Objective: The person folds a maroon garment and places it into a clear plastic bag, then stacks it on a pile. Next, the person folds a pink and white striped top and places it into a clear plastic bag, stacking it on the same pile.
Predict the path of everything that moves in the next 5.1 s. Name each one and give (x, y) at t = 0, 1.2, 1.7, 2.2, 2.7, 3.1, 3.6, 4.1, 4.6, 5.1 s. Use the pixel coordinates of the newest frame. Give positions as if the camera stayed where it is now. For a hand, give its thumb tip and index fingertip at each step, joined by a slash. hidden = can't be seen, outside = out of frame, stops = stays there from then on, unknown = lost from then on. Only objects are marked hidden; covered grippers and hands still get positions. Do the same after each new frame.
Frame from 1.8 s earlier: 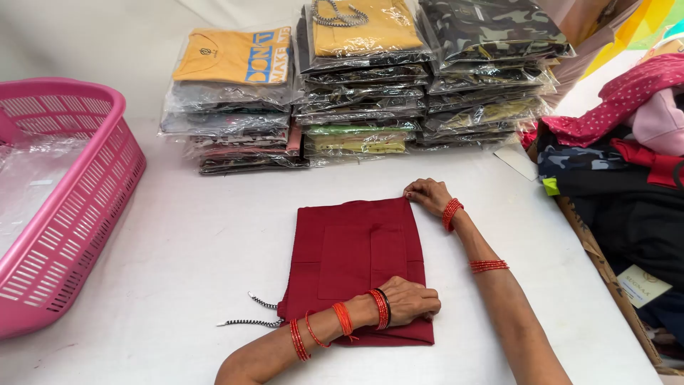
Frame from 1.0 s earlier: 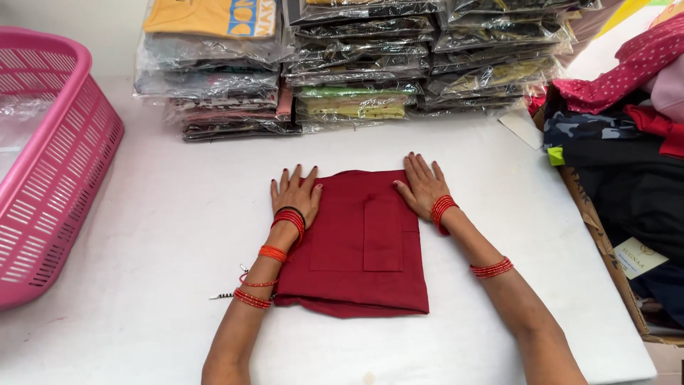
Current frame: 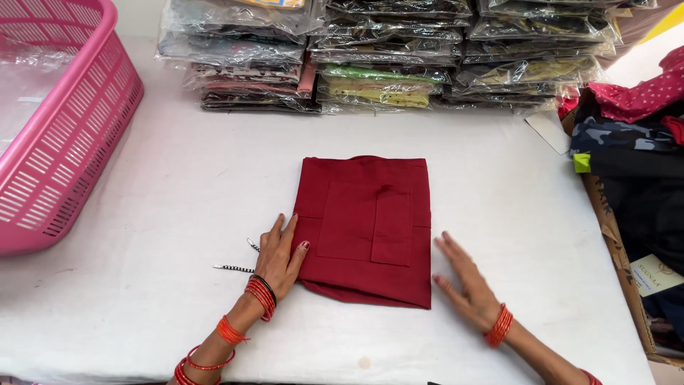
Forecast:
maroon folded garment: (363, 231) (429, 232) (429, 232) (429, 232) (429, 232) (429, 232) (430, 229) (436, 226) (442, 225) (480, 228)
clear plastic bag: hidden (5, 148) (7, 136) (13, 124) (126, 135) (219, 176) (226, 180) (234, 177) (222, 176) (222, 176)
clear plastic bag: hidden hidden hidden hidden hidden (247, 189) (254, 187) (272, 184) (302, 187) (307, 185)
left hand: (306, 244)/(291, 214) (20, 226)/(2, 225) outside (17, 159)/(1, 157) (255, 122)/(240, 122) (346, 183)/(341, 170) (346, 195)/(336, 194) (347, 198)/(348, 192) (413, 279)/(420, 268) (414, 294)/(405, 249)
right hand: (436, 275)/(438, 237) (515, 219)/(529, 208) (517, 216)/(522, 208) (506, 218)/(506, 212) (504, 216)/(504, 208) (498, 220)/(495, 212) (489, 221)/(503, 204) (476, 231)/(512, 199) (491, 241)/(512, 202) (528, 225)/(550, 197)

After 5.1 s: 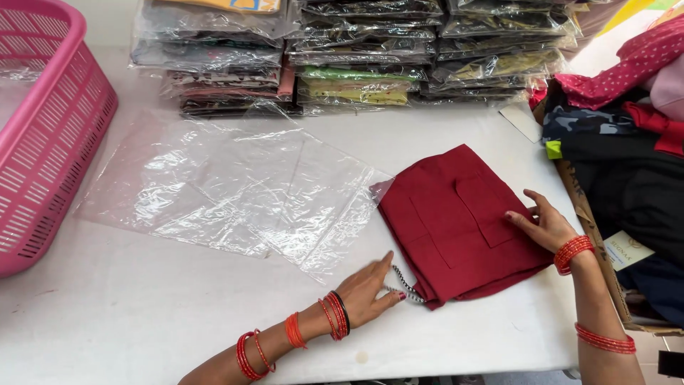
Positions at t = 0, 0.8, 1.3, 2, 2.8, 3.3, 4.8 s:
maroon folded garment: (462, 225) (445, 218) (463, 210) (487, 206) (465, 210) (506, 213) (403, 233)
clear plastic bag: (198, 184) (198, 184) (198, 184) (162, 193) (180, 137) (266, 192) (252, 182)
left hand: (400, 296)/(389, 252) (449, 246)/(427, 228) (453, 266)/(451, 247) (264, 245)/(234, 214) (205, 216)/(210, 204) (348, 237)/(344, 220) (322, 209)/(326, 196)
right hand: (507, 219)/(526, 190) (476, 231)/(477, 198) (495, 265)/(497, 220) (518, 246)/(522, 224) (504, 251)/(504, 227) (544, 262)/(548, 238) (463, 264)/(446, 233)

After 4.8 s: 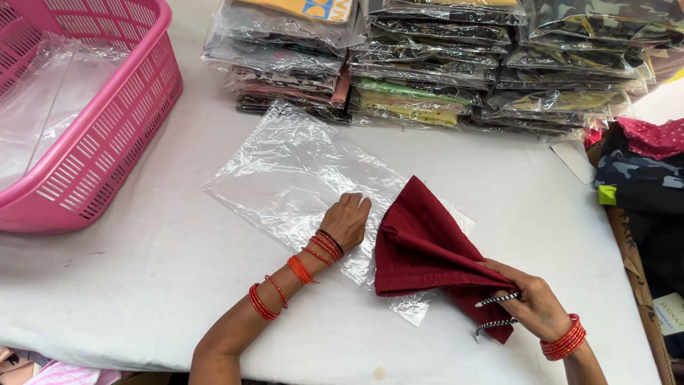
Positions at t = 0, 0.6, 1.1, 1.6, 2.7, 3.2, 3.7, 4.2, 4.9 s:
maroon folded garment: (436, 255) (429, 256) (434, 245) (425, 249) (407, 230) (403, 233) (399, 220) (394, 217) (387, 214)
clear plastic bag: (305, 182) (304, 189) (320, 184) (330, 181) (333, 170) stops
left hand: (359, 218)/(364, 205) (361, 208)/(368, 205) (367, 226)/(396, 202) (376, 233)/(392, 211) (365, 227)/(388, 191) (365, 219)/(384, 199) (366, 272)/(360, 239) (341, 231)/(335, 235) (344, 230)/(349, 231)
right hand: (498, 296)/(483, 261) (495, 293)/(476, 258) (503, 289)/(481, 254) (481, 291)/(469, 251) (451, 268)/(420, 231) (449, 261)/(428, 227) (447, 259)/(416, 233) (432, 268)/(400, 246) (424, 272)/(395, 239)

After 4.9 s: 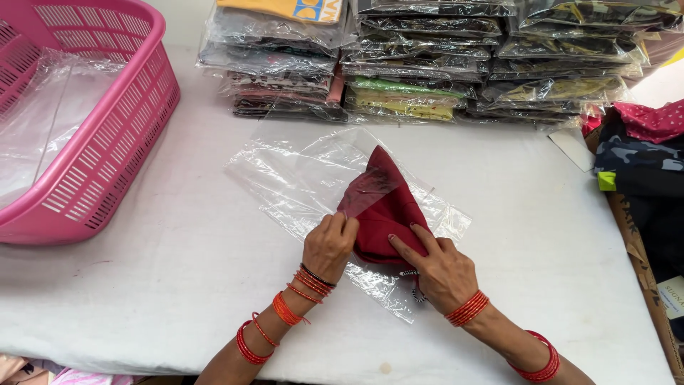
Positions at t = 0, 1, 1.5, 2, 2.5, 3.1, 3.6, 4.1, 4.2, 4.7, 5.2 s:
maroon folded garment: (383, 212) (359, 201) (368, 196) (392, 200) (398, 194) (386, 203) (364, 197) (326, 199) (324, 203) (328, 198) (330, 201)
clear plastic bag: (318, 171) (332, 174) (344, 176) (355, 175) (359, 179) (350, 184) (342, 179) (310, 196) (311, 198) (321, 198) (326, 200)
left hand: (340, 230)/(345, 230) (389, 228)/(393, 220) (393, 230)/(396, 217) (386, 230)/(395, 215) (383, 216)/(390, 211) (401, 230)/(408, 217) (392, 262)/(397, 249) (359, 255)/(370, 227) (347, 255)/(365, 220) (364, 247)/(367, 238) (386, 235)/(392, 215)
right hand: (422, 268)/(392, 237) (403, 251)/(388, 232) (393, 269)/(388, 224) (395, 267)/(383, 244) (404, 233)/(396, 217) (357, 234)/(357, 216) (325, 197)/(328, 176) (302, 218)/(296, 200) (327, 230)/(316, 202) (378, 222)/(376, 188) (379, 237)/(368, 203)

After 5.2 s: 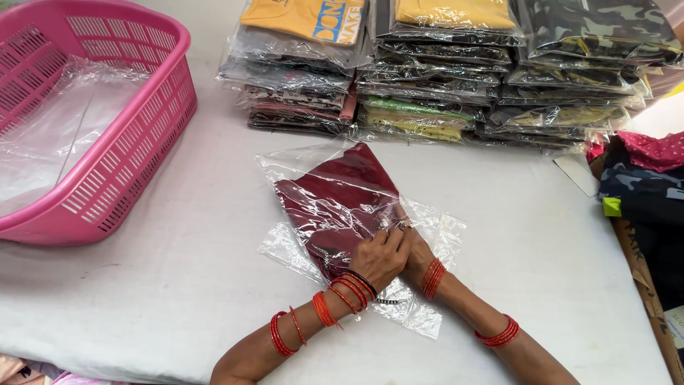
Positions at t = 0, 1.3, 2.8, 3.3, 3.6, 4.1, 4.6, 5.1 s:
maroon folded garment: (342, 210) (372, 214) (381, 211) (352, 213) (347, 215) (354, 213) (355, 213) (362, 213)
clear plastic bag: (340, 209) (375, 221) (385, 222) (357, 224) (356, 231) (361, 228) (360, 223) (366, 226)
left hand: (398, 247)/(405, 226) (436, 309)/(445, 290) (429, 304)/(439, 289) (410, 311)/(436, 283) (363, 203)/(352, 174) (354, 238)/(310, 195) (360, 222)/(346, 180) (352, 229)/(318, 188)
right hand: (389, 248)/(380, 213) (404, 261)/(390, 239) (379, 279)/(363, 249) (350, 296)/(337, 249) (366, 229)/(354, 207) (378, 218)/(385, 188) (355, 211)/(358, 175) (367, 220)/(370, 191)

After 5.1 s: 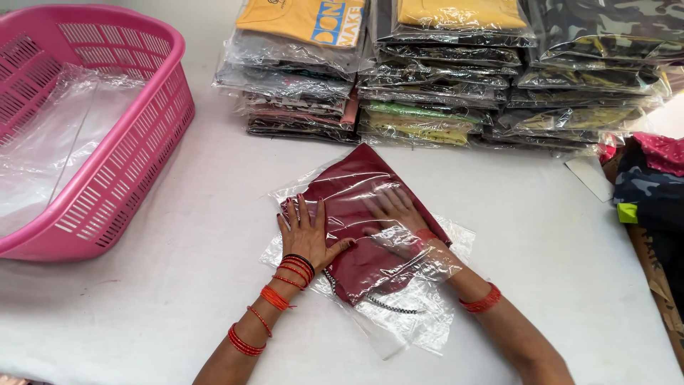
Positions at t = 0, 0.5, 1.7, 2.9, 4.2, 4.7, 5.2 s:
maroon folded garment: (363, 222) (369, 224) (370, 230) (371, 232) (343, 223) (339, 227) (320, 242)
clear plastic bag: (368, 235) (373, 237) (372, 241) (373, 238) (343, 223) (337, 227) (317, 242)
left hand: (353, 240)/(318, 198) (356, 248)/(317, 198) (352, 311)/(338, 264) (333, 324)/(333, 286) (269, 265)/(275, 262) (296, 263)/(293, 247) (242, 258)/(253, 241)
right hand: (369, 229)/(372, 199) (400, 259)/(407, 229) (463, 260)/(460, 260) (464, 277)/(450, 251) (299, 299)/(306, 295) (391, 222)/(403, 193) (407, 240)/(395, 219)

